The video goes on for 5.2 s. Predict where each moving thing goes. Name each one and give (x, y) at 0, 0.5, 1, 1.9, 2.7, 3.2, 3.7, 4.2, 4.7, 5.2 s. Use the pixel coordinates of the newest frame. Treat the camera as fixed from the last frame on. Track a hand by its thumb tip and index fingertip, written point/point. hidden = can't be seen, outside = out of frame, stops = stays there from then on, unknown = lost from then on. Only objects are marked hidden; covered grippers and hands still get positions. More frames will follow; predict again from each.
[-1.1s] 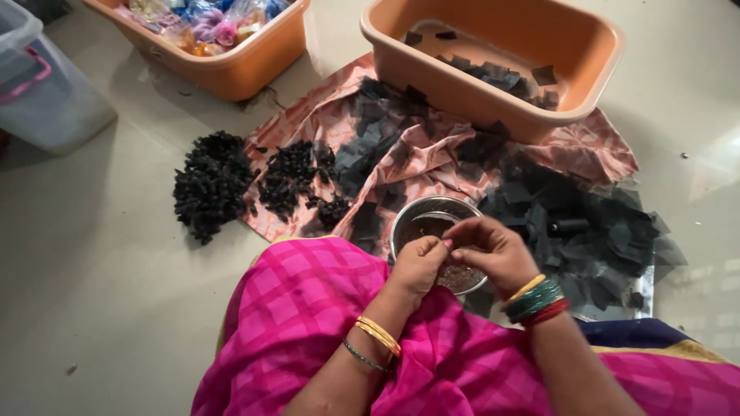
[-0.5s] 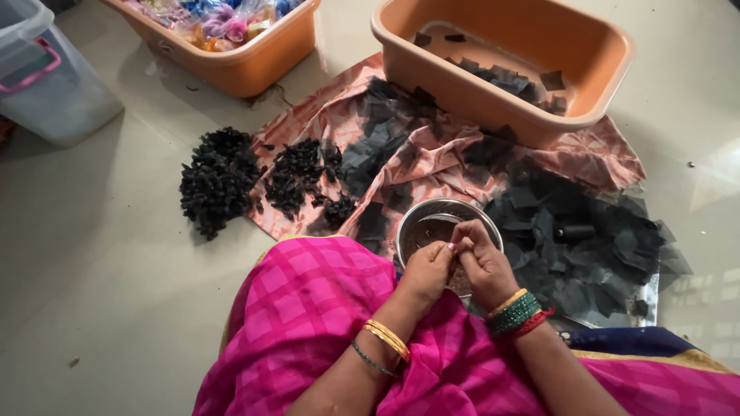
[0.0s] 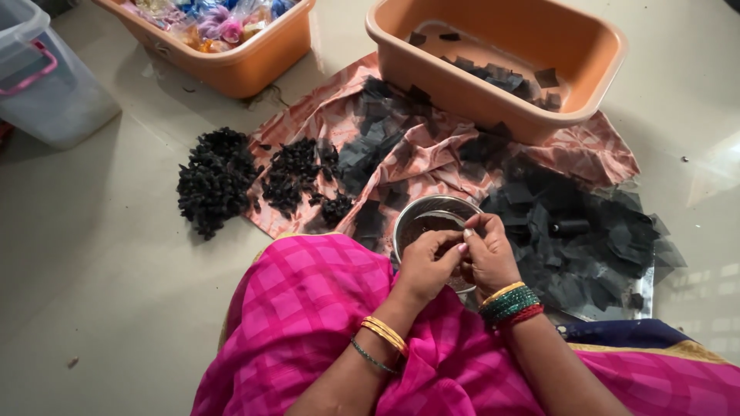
small folded black fabric piece: (461, 242) (454, 249) (452, 247) (446, 242) hidden hidden hidden hidden hidden hidden
left hand: (463, 246)/(463, 235) (451, 248)/(448, 244) (477, 267)/(471, 270) (447, 245)/(454, 246) (391, 209)/(399, 213) (396, 198)/(393, 210) (396, 211)/(395, 213) (398, 213)/(398, 217) stops
right hand: (467, 231)/(471, 223) (485, 219)/(476, 228) (495, 210)/(453, 217) (454, 246)/(445, 231) (470, 232)/(452, 229) (624, 253)/(646, 249) (602, 252)/(629, 237) (594, 219)/(601, 212) (519, 223)/(518, 203) (551, 236)/(550, 222)

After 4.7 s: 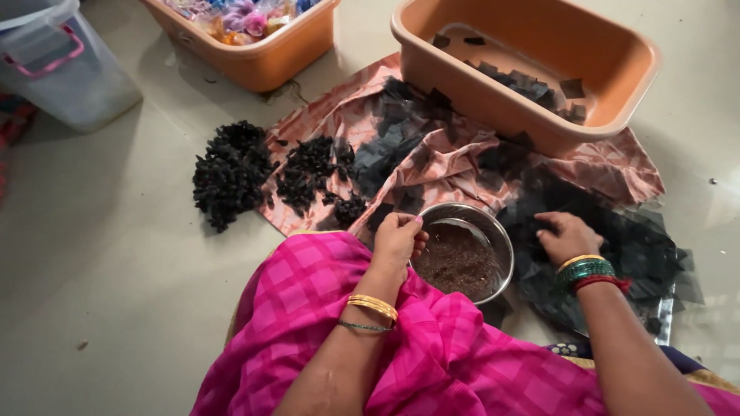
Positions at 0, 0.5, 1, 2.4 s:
left hand: (418, 218)/(417, 221) (420, 218)/(418, 222) (420, 219)/(419, 221) (435, 230)/(433, 230)
right hand: (538, 236)/(538, 215) (571, 252)/(571, 237) (567, 244)/(563, 226) (464, 278)/(462, 268)

